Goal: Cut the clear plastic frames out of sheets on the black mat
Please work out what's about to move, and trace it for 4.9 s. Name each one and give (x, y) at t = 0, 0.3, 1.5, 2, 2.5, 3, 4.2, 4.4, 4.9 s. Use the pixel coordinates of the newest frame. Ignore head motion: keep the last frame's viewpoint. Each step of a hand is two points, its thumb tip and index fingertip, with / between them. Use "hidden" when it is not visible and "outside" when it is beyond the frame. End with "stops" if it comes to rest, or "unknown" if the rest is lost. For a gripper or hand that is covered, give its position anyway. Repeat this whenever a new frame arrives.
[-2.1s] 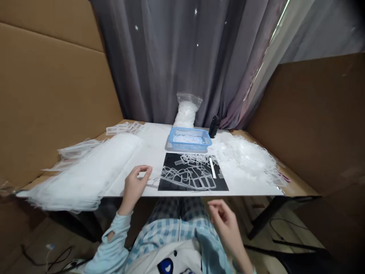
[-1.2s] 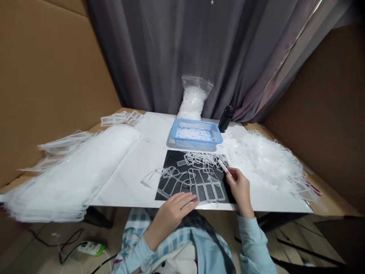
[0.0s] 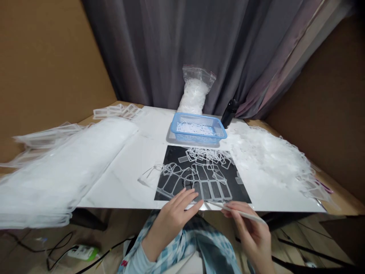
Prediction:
white craft knife: (238, 212) (237, 231) (232, 228) (243, 221) (258, 180) (246, 199) (273, 207) (267, 198) (275, 198)
left hand: (189, 207)/(203, 202) (192, 209)/(203, 203) (192, 209)/(202, 203) (191, 208)/(202, 203) (187, 205)/(201, 201) (204, 205)/(214, 201) (204, 205)/(213, 200) (204, 205)/(214, 199) (201, 206)/(211, 200)
right hand: (232, 214)/(227, 210) (218, 219)/(209, 210) (214, 210)/(203, 205) (226, 197)/(217, 191) (246, 172)/(241, 164) (232, 199)/(222, 198) (254, 189)/(247, 178) (251, 184)/(244, 176) (257, 185)/(250, 178)

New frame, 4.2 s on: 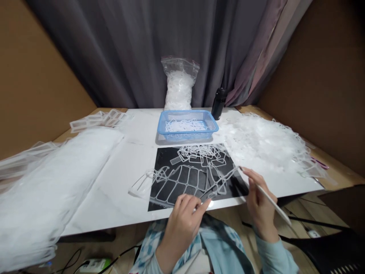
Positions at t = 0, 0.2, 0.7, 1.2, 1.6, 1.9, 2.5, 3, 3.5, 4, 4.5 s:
white craft knife: (271, 202) (265, 191) (272, 190) (250, 199) (250, 204) (248, 226) (278, 204) (235, 215) (268, 215) (287, 226) (318, 232)
clear plastic lattice sheet: (182, 186) (182, 184) (178, 183) (177, 186) (178, 184) (178, 185) (182, 186) (181, 186) (187, 187) (189, 189) (192, 190)
right hand: (251, 181)/(243, 172) (248, 177)/(240, 169) (253, 177)/(247, 169) (233, 198)/(223, 195) (232, 204)/(220, 198) (226, 208)/(215, 202) (251, 186)/(240, 178) (218, 218)/(227, 214) (249, 200)/(260, 210) (259, 205)/(272, 212) (294, 220)/(298, 223)

